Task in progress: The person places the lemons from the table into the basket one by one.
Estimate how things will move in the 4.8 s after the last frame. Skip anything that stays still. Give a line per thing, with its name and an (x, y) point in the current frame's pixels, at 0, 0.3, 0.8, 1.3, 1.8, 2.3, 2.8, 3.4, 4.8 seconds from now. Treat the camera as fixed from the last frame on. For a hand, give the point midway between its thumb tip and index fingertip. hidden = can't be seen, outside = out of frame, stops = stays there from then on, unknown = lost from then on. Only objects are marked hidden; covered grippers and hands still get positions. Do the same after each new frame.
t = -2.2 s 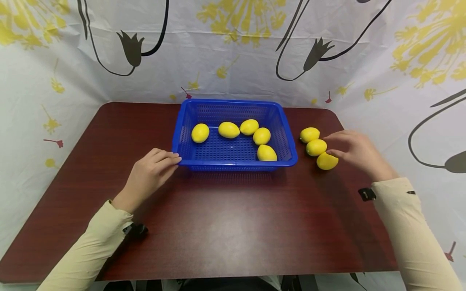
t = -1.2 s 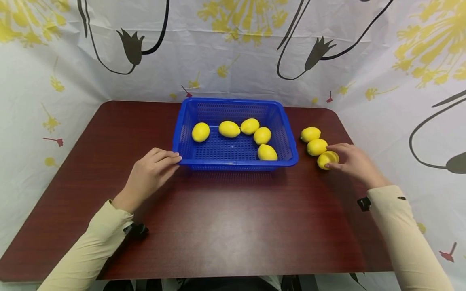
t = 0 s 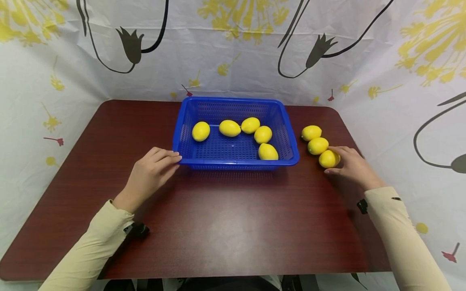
yellow lemon: (329, 159) (329, 159) (329, 160) (329, 160) (330, 160) (331, 158) (333, 151) (332, 143) (315, 115)
right hand: (331, 160) (331, 160) (331, 161) (332, 161) (332, 161) (332, 160) (333, 153) (331, 146) (316, 118)

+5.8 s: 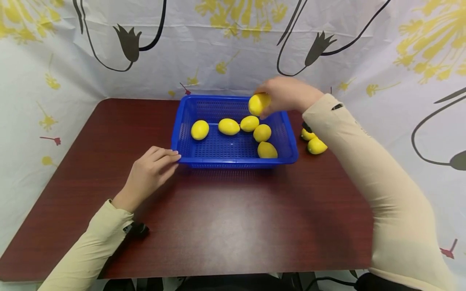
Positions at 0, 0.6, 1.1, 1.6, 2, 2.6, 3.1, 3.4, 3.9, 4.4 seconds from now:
yellow lemon: (260, 104) (235, 102) (224, 105) (216, 113) (214, 120) (213, 126) (215, 129) (215, 130) stops
right hand: (261, 107) (237, 104) (225, 107) (217, 116) (216, 123) (216, 128) (218, 130) (218, 131) (218, 131) (222, 128)

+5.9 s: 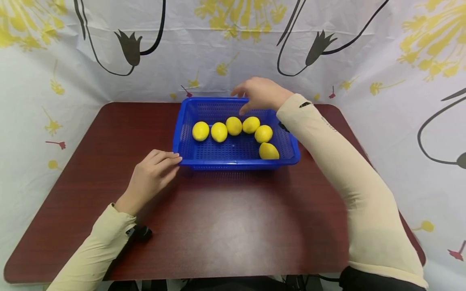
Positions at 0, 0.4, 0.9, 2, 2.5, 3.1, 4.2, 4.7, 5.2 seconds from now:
right hand: (239, 106) (252, 104) (274, 103) (320, 120) (324, 135) (325, 145) (322, 148) (324, 146) (327, 143)

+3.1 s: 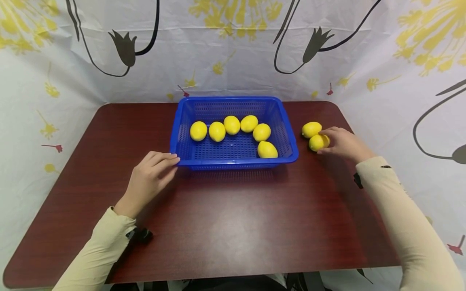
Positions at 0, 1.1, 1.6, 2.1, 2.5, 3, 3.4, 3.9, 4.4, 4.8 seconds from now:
yellow lemon: (319, 142) (318, 145) (320, 144) (322, 141) (325, 135) (329, 126) (325, 124) (310, 120) (290, 113) (269, 112)
right hand: (323, 143) (321, 145) (322, 144) (325, 141) (327, 135) (330, 126) (326, 125) (311, 120) (292, 113) (272, 113)

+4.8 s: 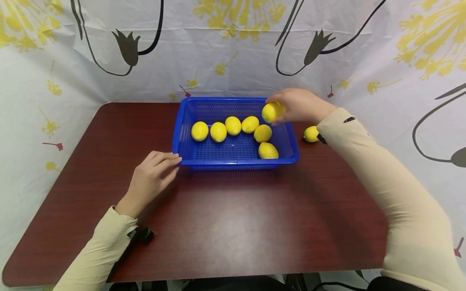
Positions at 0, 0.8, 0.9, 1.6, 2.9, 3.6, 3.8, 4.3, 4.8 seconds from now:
yellow lemon: (218, 132) (218, 132) (218, 132) (218, 132) (226, 138) (231, 140) stops
yellow lemon: (273, 112) (241, 122) (236, 124) (218, 125) (214, 124) (215, 128) stops
right hand: (274, 114) (241, 125) (237, 127) (219, 128) (216, 126) (218, 130) (218, 131) (218, 131) (220, 124)

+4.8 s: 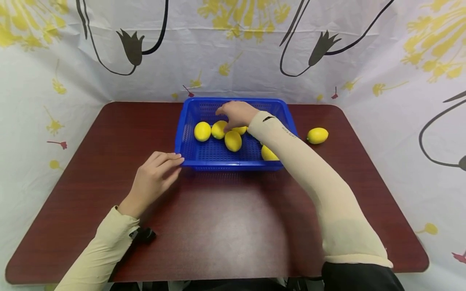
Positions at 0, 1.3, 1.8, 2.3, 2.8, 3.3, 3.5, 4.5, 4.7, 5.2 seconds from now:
right hand: (223, 124) (266, 102) (290, 100) (307, 104) (318, 111) (323, 114) (323, 117) (321, 134) (320, 136) (316, 137)

